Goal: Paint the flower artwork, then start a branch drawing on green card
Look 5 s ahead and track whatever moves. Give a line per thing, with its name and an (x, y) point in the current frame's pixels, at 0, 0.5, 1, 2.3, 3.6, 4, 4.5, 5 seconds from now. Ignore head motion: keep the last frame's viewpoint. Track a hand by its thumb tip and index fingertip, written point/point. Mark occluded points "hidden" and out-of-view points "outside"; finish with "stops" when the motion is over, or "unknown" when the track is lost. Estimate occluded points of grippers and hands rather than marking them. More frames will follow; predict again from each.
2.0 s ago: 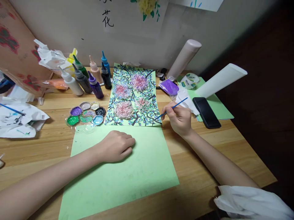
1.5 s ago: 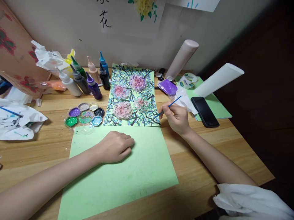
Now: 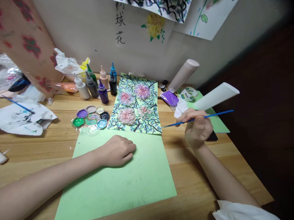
blue paintbrush: (198, 119) (114, 124) (111, 118) (176, 101) (180, 107) stops
right hand: (198, 116)/(183, 122) (113, 126)/(107, 127) (109, 119)/(106, 123) (177, 100)/(170, 103) (184, 104)/(177, 108) stops

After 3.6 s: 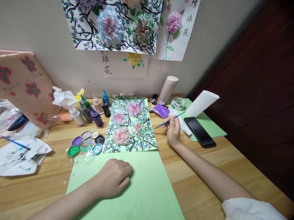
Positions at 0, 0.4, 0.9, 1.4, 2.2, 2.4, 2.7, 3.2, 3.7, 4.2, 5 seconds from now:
blue paintbrush: (170, 120) (169, 121) (168, 122) (169, 122) (161, 119) (161, 119) (163, 119) (162, 119) (160, 122) (148, 118) (145, 123)
left hand: (124, 175)/(123, 179) (125, 174)/(124, 179) (125, 175)/(124, 179) (125, 175)/(124, 179) (124, 176)/(123, 179) (124, 176)/(123, 179) (124, 176)/(123, 179) (123, 177)/(123, 179) (120, 171)/(119, 179) (114, 159)/(117, 166) (114, 171)/(115, 177)
right hand: (172, 117)/(167, 121) (173, 117)/(168, 122) (171, 117)/(167, 122) (172, 118)/(168, 123) (161, 119)/(156, 120) (161, 118)/(157, 120) (163, 118)/(158, 120) (162, 119)/(157, 121) (160, 123)/(154, 123) (150, 119)/(142, 119) (145, 123)/(139, 123)

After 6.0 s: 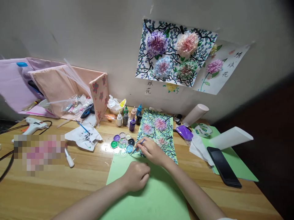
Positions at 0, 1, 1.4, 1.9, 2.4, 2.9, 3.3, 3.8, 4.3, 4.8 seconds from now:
blue paintbrush: (137, 147) (171, 139) (179, 146) (175, 147) (186, 139) (173, 125) (172, 126) (169, 129) (168, 129) (179, 129)
right hand: (139, 145)/(136, 148) (177, 136)/(168, 139) (179, 145)/(174, 150) (175, 146)/(171, 150) (188, 138)/(180, 138) (170, 125)/(166, 127) (170, 127)/(166, 128) (167, 130)/(164, 129) (166, 130)/(163, 129) (178, 129)/(173, 128)

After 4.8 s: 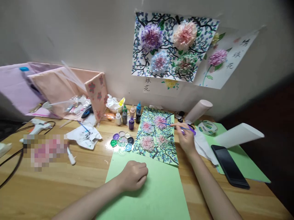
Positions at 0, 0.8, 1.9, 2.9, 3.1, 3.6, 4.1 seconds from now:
blue paintbrush: (178, 127) (193, 157) (92, 148) (99, 153) (92, 153) (87, 148) (87, 148)
left hand: (143, 176)/(141, 178) (113, 149)/(111, 152) (72, 145)/(75, 150) (79, 146)/(81, 155) (80, 145)/(82, 154) (78, 144)/(82, 150) (121, 167)/(121, 171)
right hand: (177, 127)/(171, 126) (198, 159)/(192, 157) (87, 152)/(82, 153) (95, 155)/(87, 155) (86, 153)/(80, 149) (142, 155)/(134, 150) (175, 114)/(175, 113)

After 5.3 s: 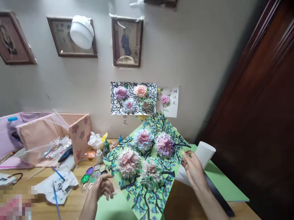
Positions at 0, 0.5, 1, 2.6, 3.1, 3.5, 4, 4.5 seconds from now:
flower artwork on green card: (146, 164) (117, 173) outside hidden hidden hidden hidden hidden
black smartphone: (219, 197) (219, 197) (219, 197) (219, 197) (219, 197) (219, 197) (216, 187) (214, 184)
left hand: (103, 175)/(112, 179) outside/(70, 210) unknown
right hand: (181, 151)/(185, 153) (153, 169)/(157, 165) outside unknown

